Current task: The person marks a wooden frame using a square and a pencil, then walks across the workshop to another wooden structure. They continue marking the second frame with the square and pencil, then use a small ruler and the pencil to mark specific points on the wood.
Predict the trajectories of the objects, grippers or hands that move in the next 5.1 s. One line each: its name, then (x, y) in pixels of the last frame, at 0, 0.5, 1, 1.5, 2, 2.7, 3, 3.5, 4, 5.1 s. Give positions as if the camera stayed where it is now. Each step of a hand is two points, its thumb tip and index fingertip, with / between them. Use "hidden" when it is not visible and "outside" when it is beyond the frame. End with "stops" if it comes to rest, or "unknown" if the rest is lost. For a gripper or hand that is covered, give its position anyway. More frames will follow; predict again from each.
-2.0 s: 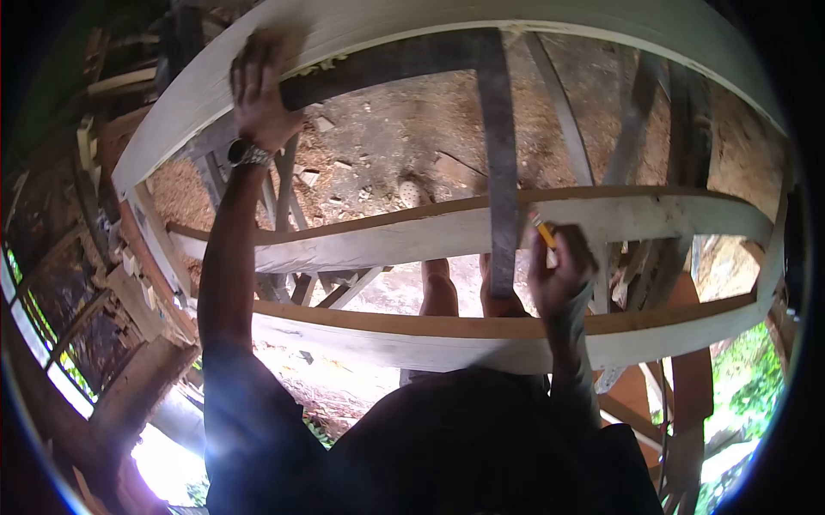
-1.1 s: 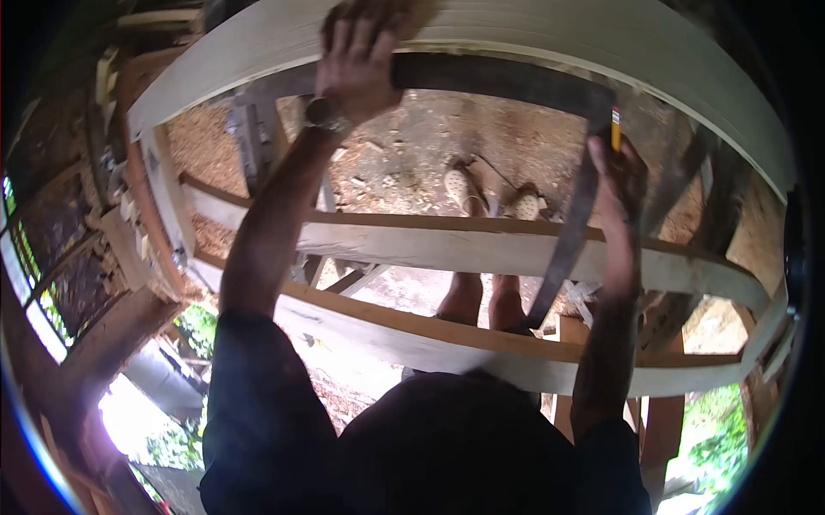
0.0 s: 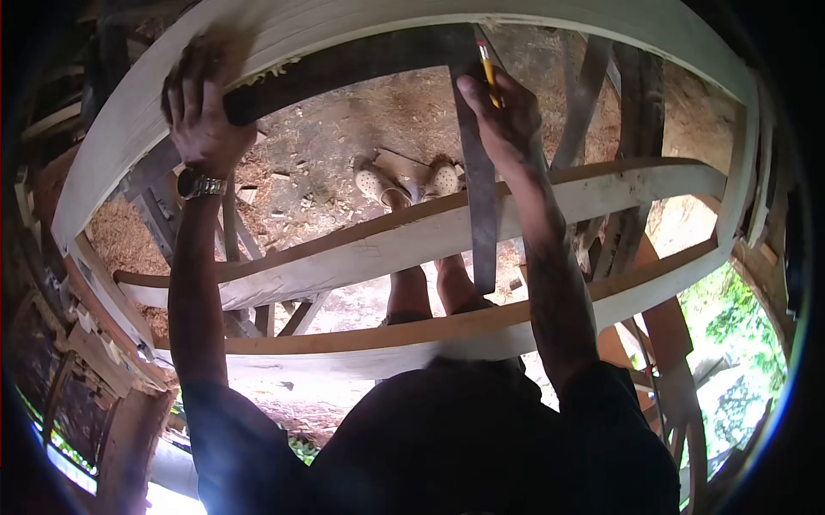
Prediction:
dark metal carpenter's square: (464, 77) (459, 83) (452, 79) (452, 79) (439, 91) (438, 102) (439, 102) (438, 99) (439, 79) (519, 74)
yellow pencil: (490, 75) (485, 76) (481, 75) (489, 80) (523, 261) (522, 277) (525, 273) (523, 265) (548, 284) (535, 251)
left hand: (244, 93)/(229, 43) (252, 91)/(233, 45) (249, 95)/(235, 43) (243, 99)/(235, 45) (247, 96)/(240, 47) (248, 97)/(239, 47) (243, 99)/(239, 46) (242, 101)/(234, 46) (247, 102)/(232, 45) (303, 80)/(307, 9)
right hand: (462, 78)/(473, 91) (462, 82)/(468, 93) (457, 84)/(461, 90) (476, 79)/(478, 73) (512, 252)/(524, 230) (512, 257)/(518, 239) (516, 251)/(519, 234) (515, 248)/(519, 229) (539, 266)/(534, 256) (528, 257)/(535, 258)

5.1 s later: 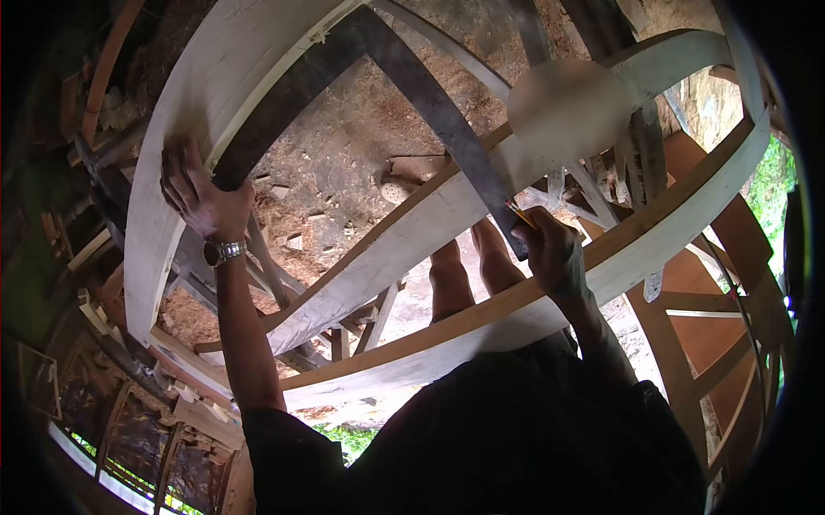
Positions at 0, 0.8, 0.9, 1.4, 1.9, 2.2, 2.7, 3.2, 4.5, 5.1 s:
dark metal carpenter's square: (391, 54) (397, 50) (397, 51) (388, 52) (385, 57) (388, 61) (389, 62) (388, 60) (400, 52) (525, 0)
yellow pencil: (523, 216) (530, 215) (529, 216) (574, 202) (558, 201) (558, 202) (553, 208) (552, 211) (528, 210) (610, 155)
left hand: (237, 165)/(191, 131) (238, 161)/(192, 125) (238, 160)/(192, 126) (243, 150)/(198, 128) (237, 152)/(199, 129) (237, 154)/(198, 129) (238, 151)/(198, 129) (238, 152)/(197, 129) (237, 163)/(191, 139) (300, 88)/(267, 22)
right hand: (517, 226)/(527, 224) (524, 222)/(530, 217) (524, 223)/(528, 214) (573, 176)/(538, 181) (537, 176)/(531, 168) (535, 179)/(532, 166) (528, 186)/(529, 174) (528, 189)/(527, 174) (513, 230)/(537, 210) (593, 173)/(612, 157)

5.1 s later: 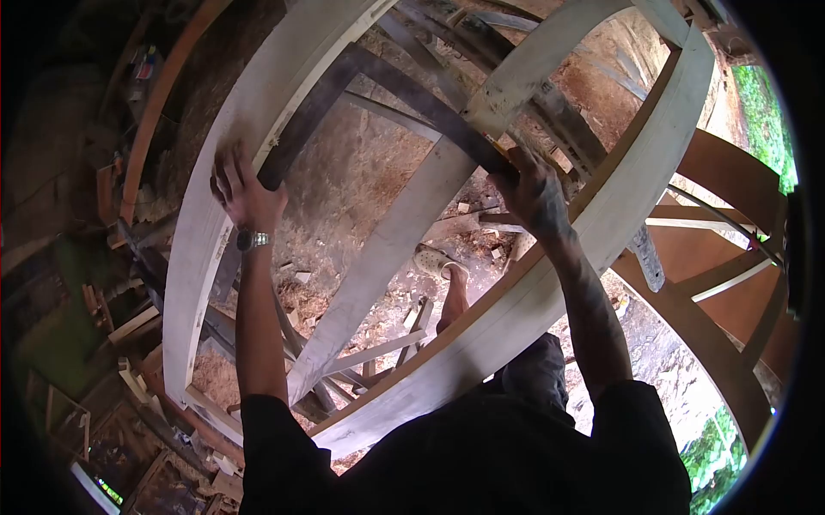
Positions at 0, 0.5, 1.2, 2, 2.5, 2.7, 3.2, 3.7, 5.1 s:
dark metal carpenter's square: (380, 72) (398, 54) (393, 58) (393, 56) (391, 62) (404, 74) (411, 83) (413, 86) (375, 64)
yellow pencil: (504, 153) (512, 132) (506, 140) (508, 141) (558, 113) (550, 90) (526, 110) (523, 106) (551, 142)
left hand: (274, 178)/(241, 138) (286, 162)/(249, 115) (281, 164)/(250, 114) (277, 159)/(249, 112) (277, 153)/(250, 115) (275, 151)/(254, 113) (277, 153)/(252, 115) (278, 149)/(255, 112) (282, 158)/(252, 113)
right hand: (495, 176)/(507, 154) (511, 150)/(514, 128) (508, 157)/(507, 127) (508, 157)/(506, 129) (532, 105)/(523, 114) (546, 67)/(511, 88) (500, 101)/(491, 94) (501, 97)/(493, 93) (537, 140)/(539, 137)

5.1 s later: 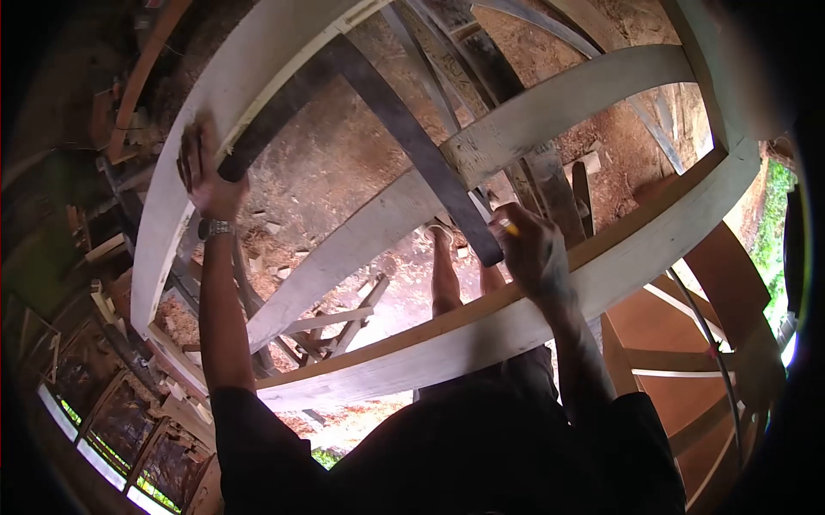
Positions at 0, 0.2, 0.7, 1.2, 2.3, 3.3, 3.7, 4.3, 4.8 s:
dark metal carpenter's square: (355, 67) (354, 65) (411, 45) (422, 36) (422, 39) (424, 44) (414, 32) (417, 31) (421, 45)
yellow pencil: (511, 228) (466, 214) (515, 179) (523, 173) (522, 177) (522, 176) (602, 157) (561, 135) (548, 158)
left hand: (239, 161)/(207, 121) (241, 161)/(205, 122) (265, 133)/(224, 91) (271, 125)/(228, 86) (266, 125)/(230, 85) (272, 129)/(228, 88) (269, 129)/(223, 91) (268, 124)/(218, 91) (266, 118)/(236, 80)
right hand: (494, 222)/(500, 215) (461, 237)/(481, 199) (505, 206)/(522, 167) (518, 203)/(531, 158) (514, 208)/(529, 159) (512, 207)/(523, 160) (565, 151)/(563, 141) (596, 145)/(573, 126) (533, 143)/(527, 126)

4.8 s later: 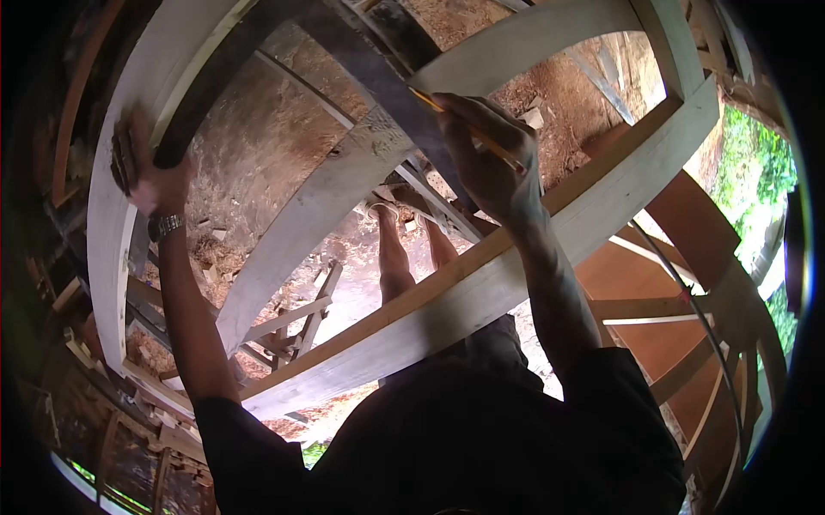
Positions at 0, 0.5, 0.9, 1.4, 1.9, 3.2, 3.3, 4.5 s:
dark metal carpenter's square: (325, 26) (312, 23) (313, 23) (307, 21) (307, 23) outside outside outside
yellow pencil: (469, 129) (474, 125) (481, 123) (473, 117) (474, 115) (556, 80) (558, 75) (628, 88)
left hand: (175, 137)/(137, 107) (175, 132)/(140, 106) (175, 131)/(138, 109) (178, 131)/(137, 109) (175, 134)/(135, 110) (244, 47)/outside stops
right hand: (448, 115)/(441, 97) (448, 109)/(440, 93) (453, 111)/(441, 96) (452, 107)/(439, 95) (455, 106)/(443, 96) (552, 107)/(563, 70) (553, 103)/(564, 67) (645, 65)/(588, 56)

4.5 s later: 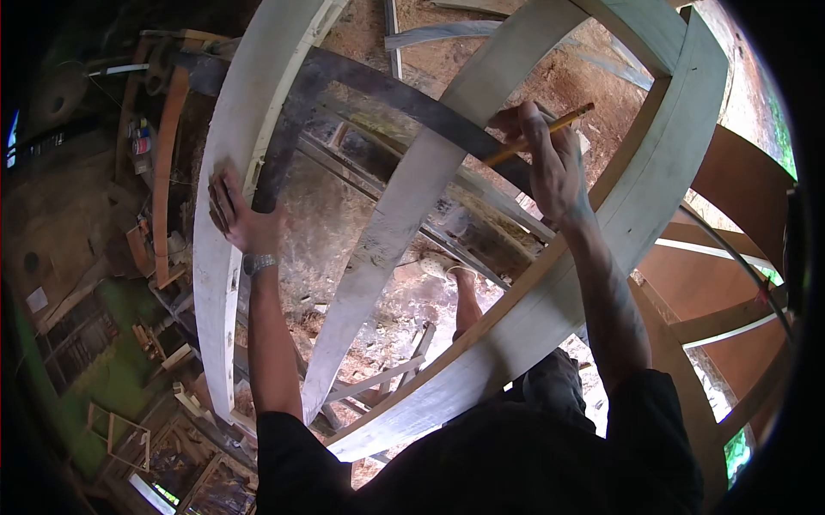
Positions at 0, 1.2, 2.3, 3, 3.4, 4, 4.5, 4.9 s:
dark metal carpenter's square: (348, 72) (341, 77) (342, 75) (340, 79) (350, 72) (397, 21) stops
yellow pencil: (541, 133) (495, 118) (491, 119) (523, 118) (508, 152) (549, 110) stops
left hand: (272, 197)/(225, 166) (268, 196)/(228, 165) (270, 197)/(227, 164) (268, 196)/(227, 166) (270, 198)/(224, 165) (286, 153)/(236, 118) stops
right hand: (533, 102)/(498, 116) (471, 109)/(468, 103) (469, 108)/(464, 103) (483, 105)/(480, 95) (501, 177)/(495, 144) (551, 125)/(538, 91) (551, 119)/(537, 89) (549, 117)/(539, 85)

